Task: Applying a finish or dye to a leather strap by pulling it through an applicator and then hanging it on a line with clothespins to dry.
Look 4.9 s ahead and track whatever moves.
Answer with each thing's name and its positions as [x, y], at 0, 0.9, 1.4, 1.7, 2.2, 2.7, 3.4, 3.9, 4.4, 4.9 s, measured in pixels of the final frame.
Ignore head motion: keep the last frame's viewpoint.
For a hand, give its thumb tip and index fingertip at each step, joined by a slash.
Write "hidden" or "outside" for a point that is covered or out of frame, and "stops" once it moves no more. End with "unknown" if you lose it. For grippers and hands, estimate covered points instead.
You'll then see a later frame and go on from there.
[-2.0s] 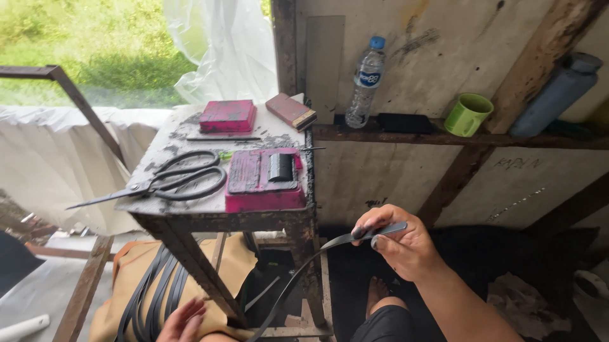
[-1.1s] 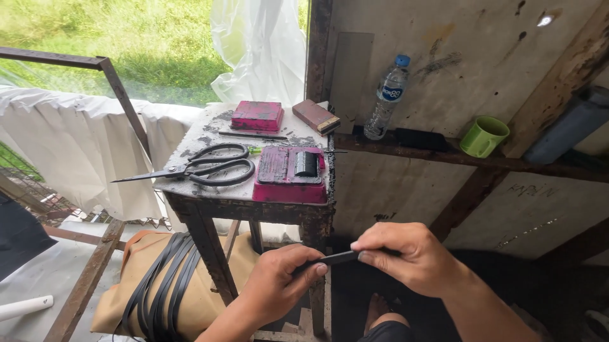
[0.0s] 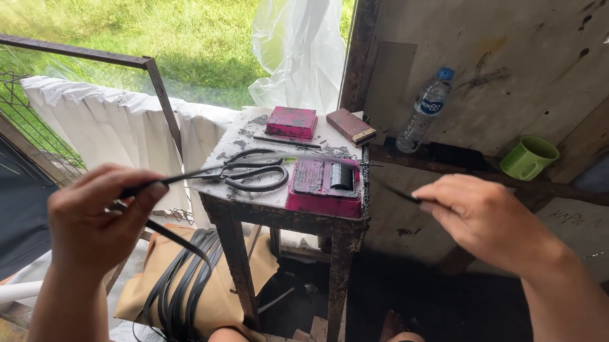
black leather strap: [247, 162] [290, 105] [288, 105] [291, 106] [257, 97] [219, 96] [194, 118] [267, 150] [299, 164] [324, 170]
left hand: [164, 189]/[158, 179] [194, 127]/[192, 121] [189, 127]/[184, 121] [183, 122]/[181, 118] [142, 122]/[133, 113] [103, 120]/[94, 112] [114, 124]/[110, 113] [260, 159]/[267, 141] [282, 158]/[284, 156] [310, 168]/[310, 165]
right hand: [425, 208]/[415, 198] [358, 165]/[358, 152] [353, 167]/[354, 156] [355, 167]/[356, 158] [348, 169]/[346, 155] [342, 168]/[333, 155] [333, 170]/[322, 162] [334, 170]/[321, 165] [340, 171]/[328, 169] [368, 175]/[358, 173]

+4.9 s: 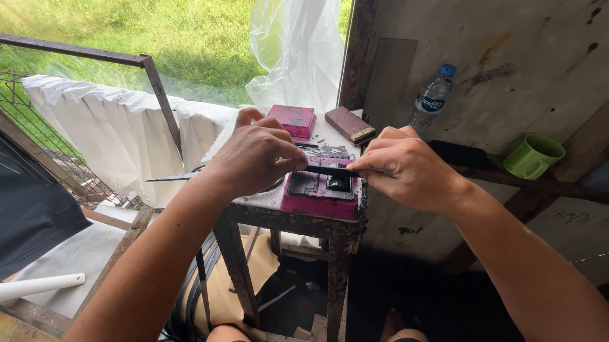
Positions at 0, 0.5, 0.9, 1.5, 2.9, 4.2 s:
black leather strap: [319, 170] [356, 174] [368, 174] [333, 166] [375, 173] [318, 168]
left hand: [305, 168]/[305, 165] [341, 174]/[338, 170] [352, 173]/[348, 171] [302, 166]/[303, 160] [341, 170]/[340, 167] [279, 162]/[281, 162]
right hand: [364, 175]/[354, 173] [401, 178]/[388, 176] [401, 172]/[390, 168] [381, 170]/[368, 169] [432, 177]/[417, 173] [376, 168]/[363, 165]

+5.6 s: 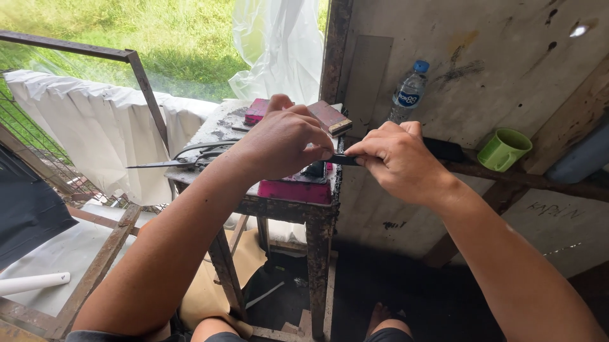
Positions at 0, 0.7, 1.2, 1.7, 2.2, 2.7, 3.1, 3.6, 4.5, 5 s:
black leather strap: [341, 160] [292, 154] [329, 158] [357, 164] [347, 165] [296, 152] [283, 152] [328, 158] [364, 162] [353, 163]
left hand: [327, 157]/[325, 157] [254, 148]/[258, 147] [293, 155]/[293, 155] [322, 155]/[324, 157] [336, 159]/[337, 159] [254, 147]/[257, 142] [240, 143]/[244, 142] [291, 153]/[290, 151] [335, 154]/[335, 153] [329, 158]/[326, 153]
right hand: [359, 160]/[348, 156] [345, 155]/[332, 153] [385, 163]/[374, 159] [409, 168]/[397, 164] [369, 165]/[353, 161] [352, 155]/[337, 152] [334, 154]/[321, 152] [383, 162]/[372, 159] [419, 168]/[398, 164] [378, 165]/[366, 158]

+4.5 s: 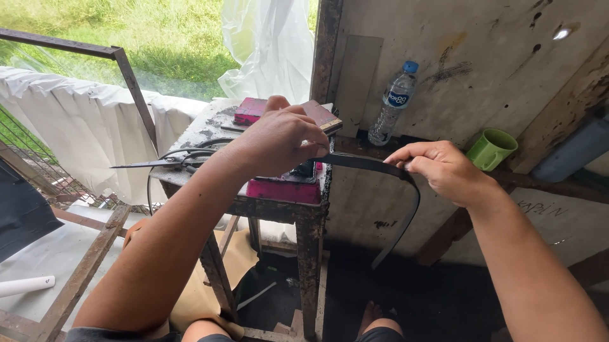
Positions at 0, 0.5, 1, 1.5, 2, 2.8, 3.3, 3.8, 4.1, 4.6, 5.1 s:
black leather strap: [354, 161] [343, 162] [300, 152] [283, 150] [303, 155] [357, 163] [370, 166] [350, 160] [317, 154] [285, 151] [292, 154]
left hand: [325, 153]/[325, 152] [319, 157]/[316, 152] [251, 149]/[252, 142] [237, 143]/[240, 138] [256, 150]/[260, 145] [315, 155]/[315, 153] [337, 158]/[337, 157] [317, 157]/[317, 151] [255, 151]/[254, 141] [225, 143]/[227, 136] [234, 147]/[238, 141]
right hand: [409, 167]/[388, 163] [368, 164]/[356, 157] [353, 154]/[339, 151] [337, 155]/[323, 152] [355, 159]/[343, 156] [410, 171]/[398, 164] [416, 178]/[398, 182] [378, 165]/[361, 158] [373, 159]/[357, 154] [344, 156]/[330, 153] [354, 156]/[340, 155]

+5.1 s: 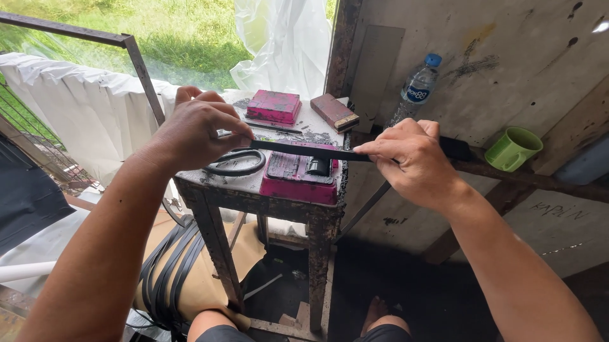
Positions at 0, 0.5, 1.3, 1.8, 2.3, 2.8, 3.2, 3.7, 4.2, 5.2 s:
black leather strap: [309, 151] [358, 157] [392, 161] [404, 166] [383, 169] [345, 155] [324, 148] [322, 152] [362, 159] [417, 164]
left hand: [249, 142]/[253, 135] [296, 150]/[300, 143] [335, 146]/[332, 149] [357, 155]/[354, 152] [348, 156]/[346, 150] [272, 136]/[273, 130] [249, 122]/[251, 119] [248, 135]/[251, 131] [291, 148]/[292, 146] [343, 140]/[338, 148]
right hand: [374, 154]/[359, 153] [422, 164]/[407, 161] [447, 174]/[432, 168] [437, 170]/[413, 165] [402, 168]/[389, 167] [387, 161]/[377, 162] [363, 158]/[354, 156] [363, 158]/[354, 156] [406, 166]/[399, 163] [449, 170]/[431, 172]

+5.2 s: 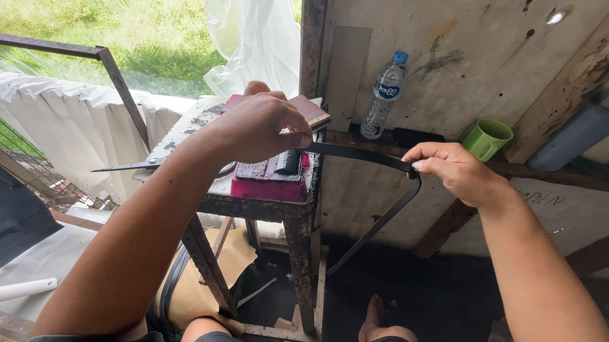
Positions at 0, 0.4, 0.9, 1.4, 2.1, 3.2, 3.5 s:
black leather strap: [385, 160] [386, 163] [360, 153] [337, 148] [289, 153] [363, 159] [378, 159]
left hand: [310, 140]/[306, 148] [323, 142]/[319, 144] [267, 153]/[268, 152] [233, 144]/[238, 144] [195, 140]/[197, 146] [276, 153]/[275, 152] [291, 152]/[288, 156]
right hand: [418, 163]/[403, 167] [388, 148]/[372, 152] [378, 150]/[366, 152] [365, 146]/[353, 147] [323, 158]/[308, 154] [399, 164]/[386, 158] [416, 163]/[402, 159]

